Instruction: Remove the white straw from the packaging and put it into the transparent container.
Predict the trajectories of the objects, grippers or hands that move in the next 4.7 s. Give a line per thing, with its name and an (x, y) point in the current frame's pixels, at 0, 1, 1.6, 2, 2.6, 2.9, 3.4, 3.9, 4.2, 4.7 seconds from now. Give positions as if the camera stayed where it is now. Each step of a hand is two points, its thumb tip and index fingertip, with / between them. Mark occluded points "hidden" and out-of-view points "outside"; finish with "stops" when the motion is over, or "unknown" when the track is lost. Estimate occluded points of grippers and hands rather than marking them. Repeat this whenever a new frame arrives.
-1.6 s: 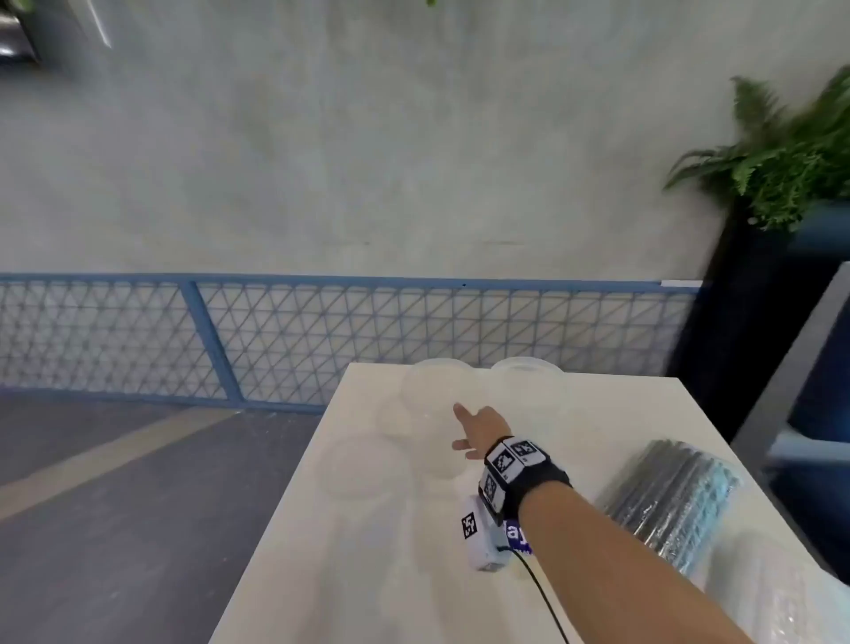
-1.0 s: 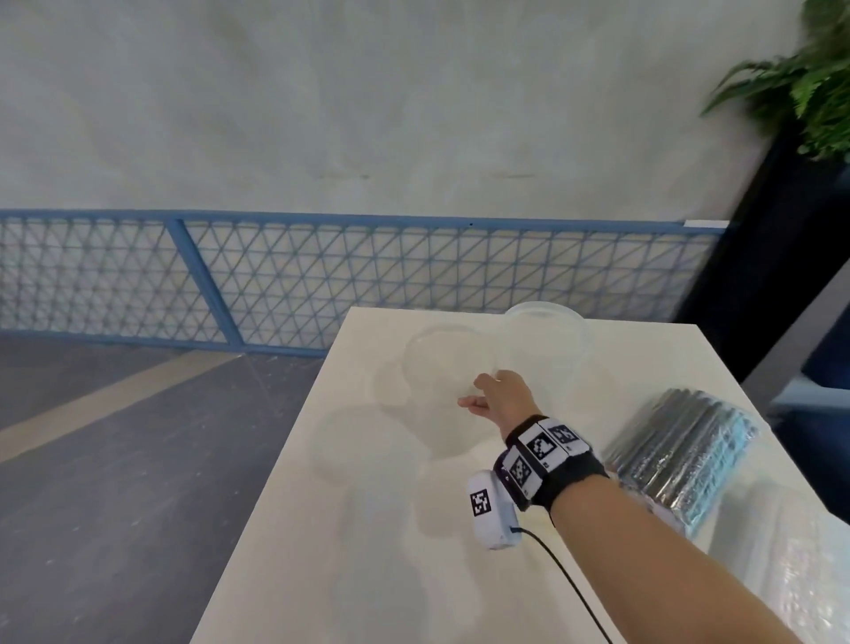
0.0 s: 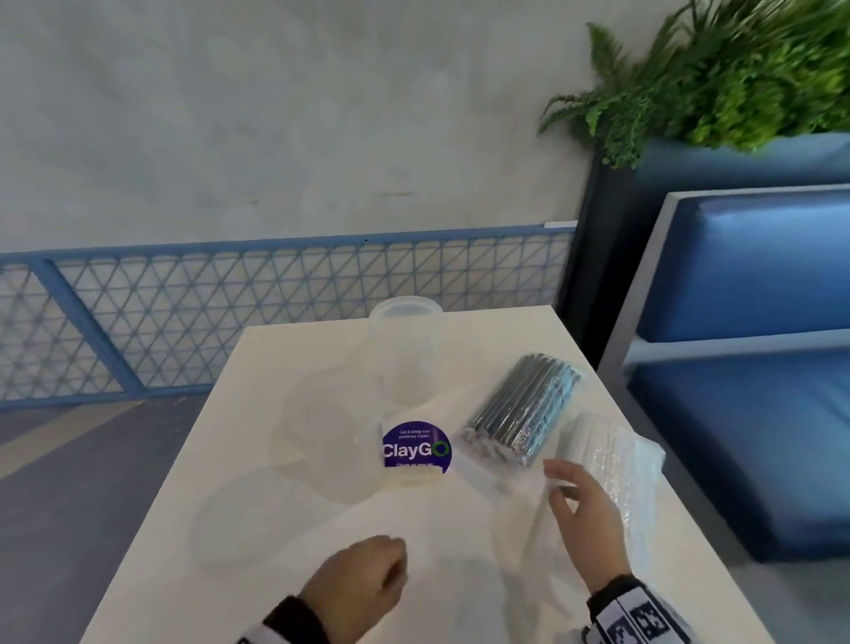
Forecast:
plastic pack of white straws: (600, 498) (660, 429) (444, 513) (304, 555) (287, 576) (313, 564) (313, 563) (311, 565) (309, 560) (311, 556)

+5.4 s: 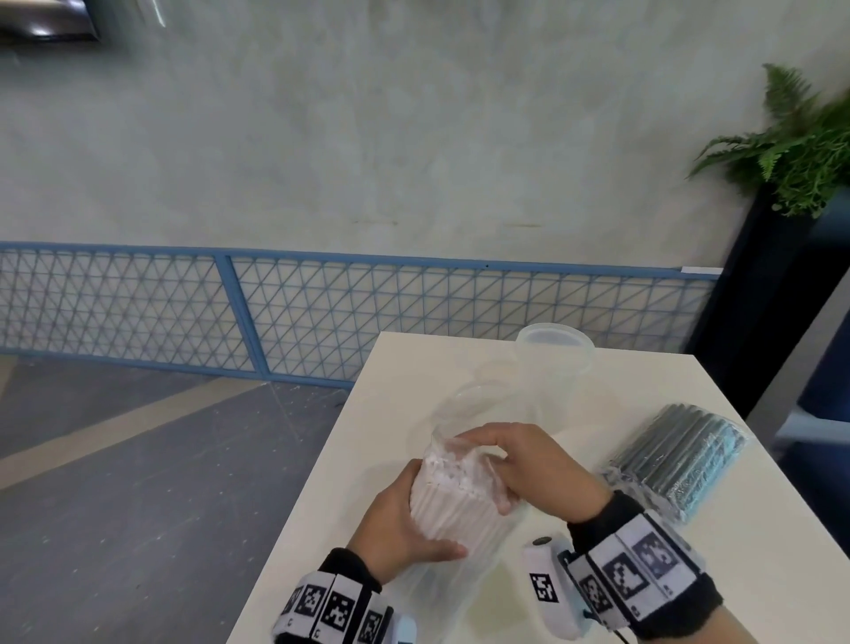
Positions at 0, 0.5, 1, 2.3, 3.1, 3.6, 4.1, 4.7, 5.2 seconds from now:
bunch of white wrapped straws: hidden hidden hidden (449, 476) (449, 453) (456, 423) (476, 389) (513, 333) (533, 326)
left hand: (471, 553)/(449, 469) (464, 553)/(443, 471) (458, 535)/(439, 479) (452, 493)/(438, 467) (452, 494)/(435, 456) (450, 490)/(436, 448) (449, 486)/(436, 453) (449, 485)/(438, 459) (447, 490)/(436, 461)
right hand: (483, 456)/(445, 443) (453, 505)/(431, 451) (435, 497)/(452, 485) (444, 419)/(453, 411) (435, 452)/(437, 436) (433, 433)/(433, 426) (430, 427)/(442, 407) (455, 383)/(461, 379) (481, 349)/(490, 347)

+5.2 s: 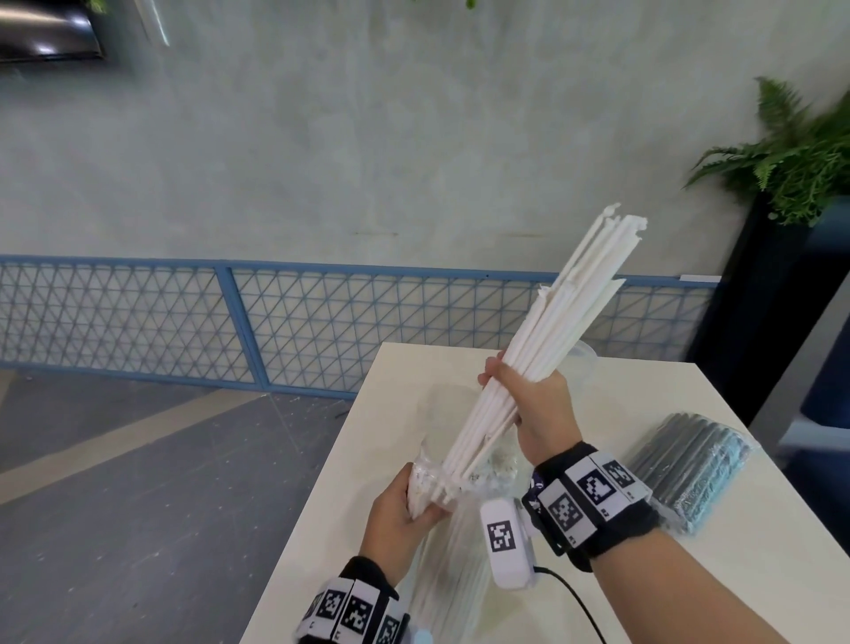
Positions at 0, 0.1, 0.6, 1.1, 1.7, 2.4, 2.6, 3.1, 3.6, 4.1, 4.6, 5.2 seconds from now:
plastic pack of white straws: (449, 544) (448, 545) (442, 546) (431, 527) (431, 518) (439, 524) (433, 524) (430, 530) (432, 533) (434, 531) (437, 521) (440, 513)
bunch of white wrapped straws: (545, 343) (531, 346) (520, 342) (609, 267) (532, 355) (495, 421) stops
left hand: (454, 504)/(443, 475) (457, 504)/(446, 476) (451, 498)/(443, 472) (420, 479)/(411, 462) (417, 486)/(412, 463) (449, 526)/(424, 471) (458, 548)/(412, 453) (448, 528)/(415, 457) (448, 523)/(420, 457) (454, 531)/(421, 464) (453, 514)/(418, 464) (464, 527)/(431, 459)
right hand: (487, 362)/(496, 359) (468, 382)/(479, 378) (443, 404)/(449, 413) (523, 308)/(525, 317) (490, 386)/(507, 370) (452, 469)/(471, 429) (469, 476)/(454, 432) (477, 499)/(454, 477) (466, 476)/(471, 467) (482, 484)/(482, 477) (479, 443)/(475, 446) (488, 484)/(467, 437)

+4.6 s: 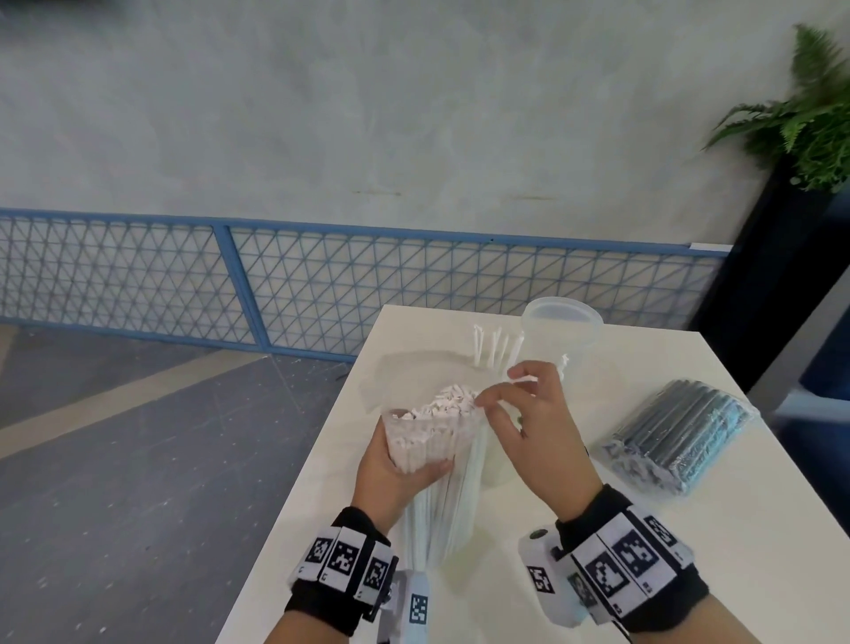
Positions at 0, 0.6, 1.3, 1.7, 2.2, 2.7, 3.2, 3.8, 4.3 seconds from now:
plastic pack of white straws: (437, 475) (440, 467) (438, 468) (441, 470) (442, 468) (435, 468) (439, 468) (420, 465) (419, 458)
bunch of white wrapped straws: hidden hidden hidden hidden (461, 451) (475, 440) (502, 409) (545, 343) (549, 351)
left hand: (453, 469)/(419, 421) (464, 481)/(432, 416) (455, 474)/(431, 418) (457, 479)/(435, 419) (461, 479)/(430, 416) (457, 481)/(428, 418) (455, 474)/(434, 419) (429, 464)/(406, 417) (431, 448)/(406, 410)
right hand: (482, 401)/(477, 404) (489, 441)/(469, 395) (459, 432)/(469, 393) (455, 453)/(469, 406) (438, 458)/(454, 416) (454, 417)/(470, 402) (462, 415)/(471, 389) (531, 314)/(533, 315) (549, 311)/(553, 313)

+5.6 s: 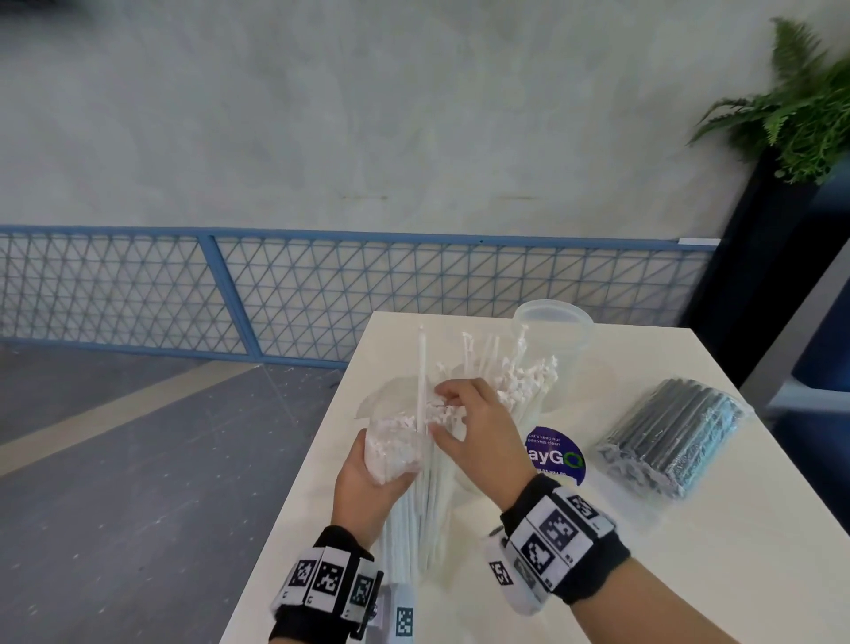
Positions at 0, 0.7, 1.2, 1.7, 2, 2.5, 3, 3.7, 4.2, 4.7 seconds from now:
plastic pack of white straws: (413, 475) (409, 485) (411, 483) (411, 477) (411, 477) (411, 474) (412, 474) (397, 465) (407, 468) (406, 471)
bunch of white wrapped straws: hidden (440, 461) (454, 459) (495, 401) (473, 424) (467, 423) (465, 432) (539, 349) (512, 348) (495, 379)
left hand: (422, 470)/(398, 430) (423, 485)/(400, 434) (435, 490)/(410, 440) (426, 480)/(407, 439) (433, 481)/(409, 437) (436, 476)/(413, 425) (437, 473)/(413, 426) (407, 449)/(384, 415) (417, 454)/(392, 416) (414, 456)/(391, 416)
right hand: (431, 421)/(432, 388) (419, 455)/(429, 413) (432, 443)/(439, 424) (492, 345)/(495, 360) (443, 390)/(469, 380) (451, 373)/(453, 387) (432, 381)/(452, 382) (569, 285)/(569, 298) (498, 304)/(506, 304) (495, 328)/(496, 304)

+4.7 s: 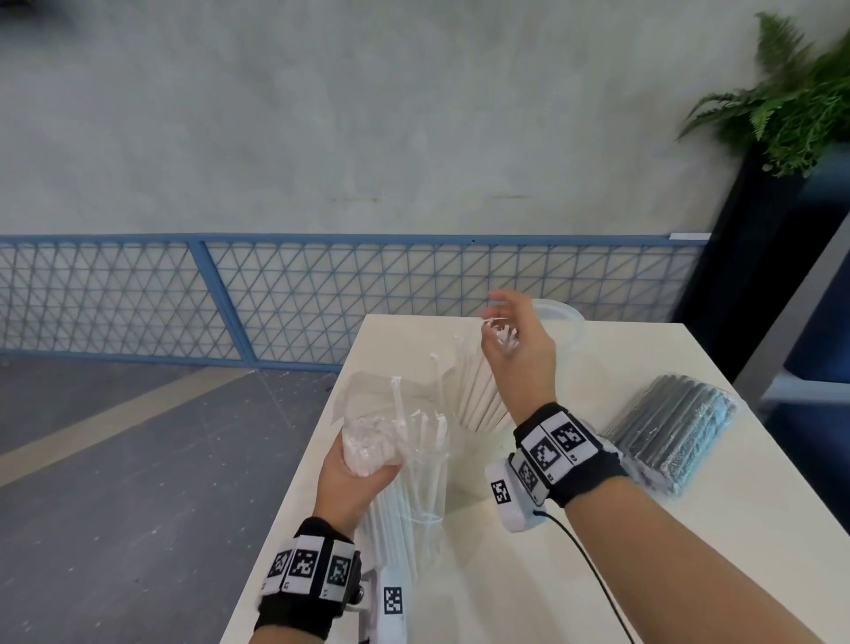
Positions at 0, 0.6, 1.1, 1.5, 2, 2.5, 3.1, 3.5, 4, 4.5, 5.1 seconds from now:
bunch of white wrapped straws: hidden hidden hidden hidden hidden hidden hidden (426, 465) (443, 446) (485, 390) (496, 393)
left hand: (406, 463)/(383, 422) (408, 466)/(384, 423) (408, 469)/(387, 427) (409, 470)/(390, 427) (423, 484)/(398, 441) (419, 484)/(395, 434) (413, 482)/(393, 434) (421, 485)/(398, 435) (418, 474)/(402, 435) (415, 465)/(400, 436) (414, 468)/(400, 440)
right hand: (485, 331)/(485, 307) (463, 401)/(544, 326) (466, 374)/(483, 339) (472, 355)/(501, 311) (447, 446)/(455, 411) (435, 464)/(445, 427) (420, 455)/(441, 413) (399, 481)/(403, 436) (419, 424)/(421, 411) (498, 334)/(492, 339) (468, 387)/(464, 383)

